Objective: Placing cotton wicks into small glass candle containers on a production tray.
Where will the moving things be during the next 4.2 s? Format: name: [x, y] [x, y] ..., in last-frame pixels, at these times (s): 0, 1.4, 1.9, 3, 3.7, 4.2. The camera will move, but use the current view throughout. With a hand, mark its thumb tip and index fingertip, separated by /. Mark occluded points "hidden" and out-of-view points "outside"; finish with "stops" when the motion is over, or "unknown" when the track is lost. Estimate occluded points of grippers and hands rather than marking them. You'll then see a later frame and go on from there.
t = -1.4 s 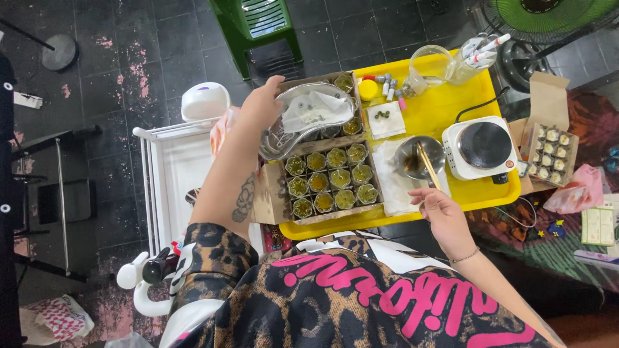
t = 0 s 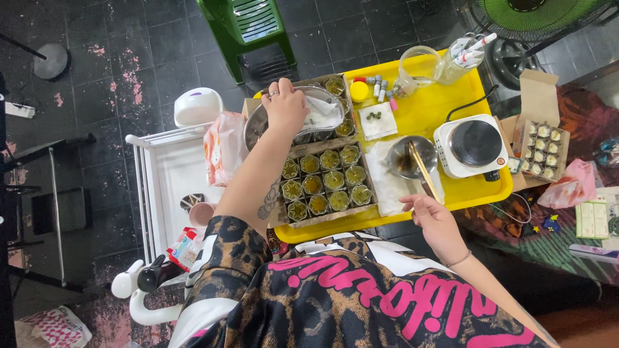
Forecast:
white cotton wick: hidden hidden [287, 97] [320, 194] [305, 199] [310, 161]
left hand: [308, 113]/[300, 106] [301, 106]/[300, 103] [298, 97]/[294, 94] [318, 196]/[315, 192] [309, 201]/[303, 197] [269, 212]/[262, 206]
right hand: [417, 201]/[401, 203] [410, 202]/[394, 207] [409, 201]/[393, 204] [326, 202]/[325, 192] [313, 199]/[315, 191] [312, 158]/[317, 155]

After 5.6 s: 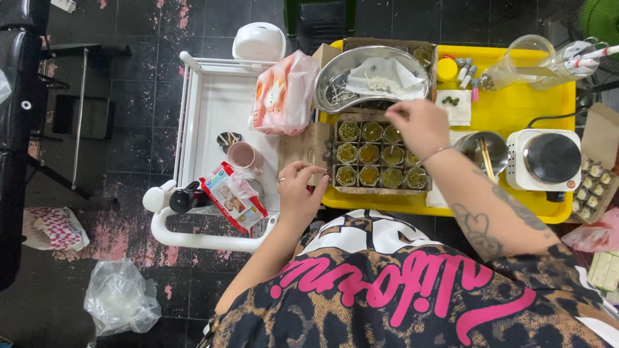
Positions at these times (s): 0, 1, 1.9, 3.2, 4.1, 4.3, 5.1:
left hand: [326, 181]/[322, 172] [330, 175]/[326, 167] [334, 117]/[341, 105] [332, 117]/[339, 106] [333, 116]/[340, 108] [333, 116]/[340, 108] [374, 98]/[378, 96]
right hand: [387, 118]/[390, 116] [393, 96]/[391, 89] [389, 98]/[390, 91] [388, 101]/[386, 99] [385, 101]/[382, 98] [383, 97]/[382, 97] [401, 99]/[404, 94]

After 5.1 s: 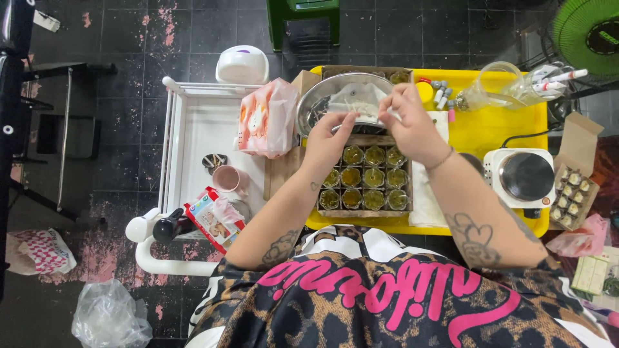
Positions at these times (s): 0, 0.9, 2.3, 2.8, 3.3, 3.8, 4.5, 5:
white cotton wick: [392, 113] [374, 170] hidden hidden hidden hidden hidden hidden
left hand: [352, 118]/[357, 116] [362, 173]/[362, 166] [340, 169]/[342, 166] [339, 169]/[341, 166] [339, 169]/[340, 166] [349, 171]/[346, 164] [324, 179]/[322, 175] [321, 183]/[318, 178]
right hand: [379, 118]/[382, 114] [385, 169]/[383, 172] [425, 205]/[416, 196] [420, 208]/[411, 199] [419, 209]/[410, 199] [418, 208]/[408, 199] [398, 115]/[398, 107] [376, 114]/[370, 107]

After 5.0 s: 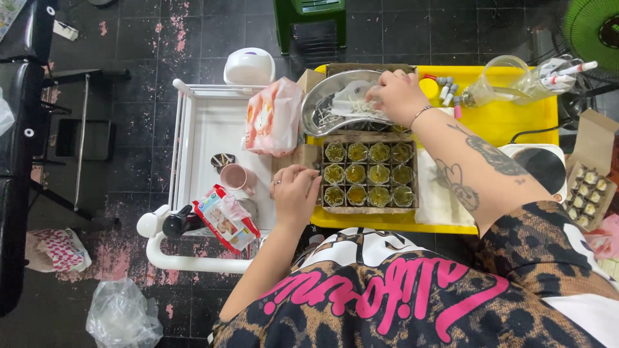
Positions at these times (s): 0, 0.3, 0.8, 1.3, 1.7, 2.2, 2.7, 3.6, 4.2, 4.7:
white cotton wick: hidden hidden [363, 102] [363, 176] [367, 197] [368, 208] [361, 208] hidden hidden hidden
left hand: [319, 181]/[316, 176] [328, 176]/[327, 170] [327, 182]/[326, 176] [356, 176]/[357, 177] [365, 191]/[364, 197] [364, 215]/[361, 210] [360, 213]/[358, 209] [305, 183]/[310, 177] [298, 188]/[302, 181] [298, 188]/[303, 181]
right hand: [376, 112]/[369, 105] [365, 115]/[357, 108] [366, 110]/[365, 104] [375, 185]/[373, 180] [377, 205]/[378, 197] [377, 207]/[377, 201] [367, 206]/[374, 198] [344, 158]/[348, 158] [351, 146]/[352, 151] [350, 145]/[350, 150]

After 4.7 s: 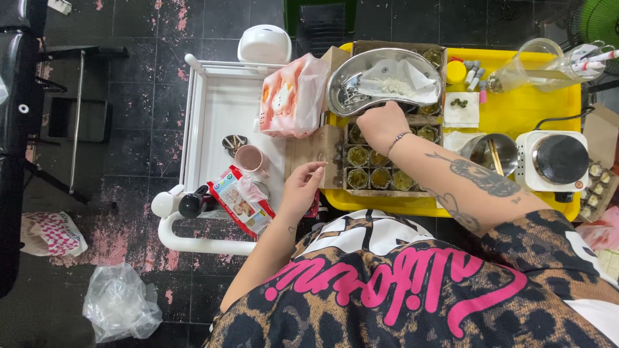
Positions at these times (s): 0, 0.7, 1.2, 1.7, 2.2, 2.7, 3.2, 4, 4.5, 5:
left hand: [321, 171]/[324, 165] [321, 170]/[323, 164] [326, 169]/[328, 163] [376, 132]/[375, 107] [379, 128]/[379, 104] [377, 128]/[376, 105] [377, 127]/[377, 101] [332, 97]/[337, 93] [332, 90]/[337, 87] [371, 123]/[364, 120]
right hand: [373, 129]/[373, 135] [417, 90]/[417, 84] [411, 102]/[409, 96] [405, 101]/[403, 96] [396, 105]/[394, 99] [395, 98]/[396, 93] [383, 98]/[386, 92] [399, 100]/[402, 100] [408, 120]/[411, 118] [398, 128]/[398, 109]

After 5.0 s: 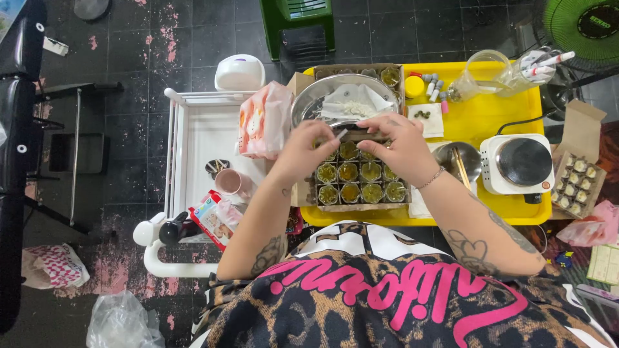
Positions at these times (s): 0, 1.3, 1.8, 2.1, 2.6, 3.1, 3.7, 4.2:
white cotton wick: [340, 134] [371, 196] [350, 201] [340, 179] [355, 192] stops
left hand: [337, 144]/[331, 142] [367, 206]/[365, 200] [344, 214]/[347, 208] [304, 184]/[306, 174] [302, 193]/[303, 185] [312, 191]/[313, 183] stops
right hand: [360, 148]/[359, 130] [379, 191]/[379, 186] [359, 196]/[359, 191] [346, 179]/[351, 175] [356, 190]/[359, 190] [360, 194]/[362, 192] stops

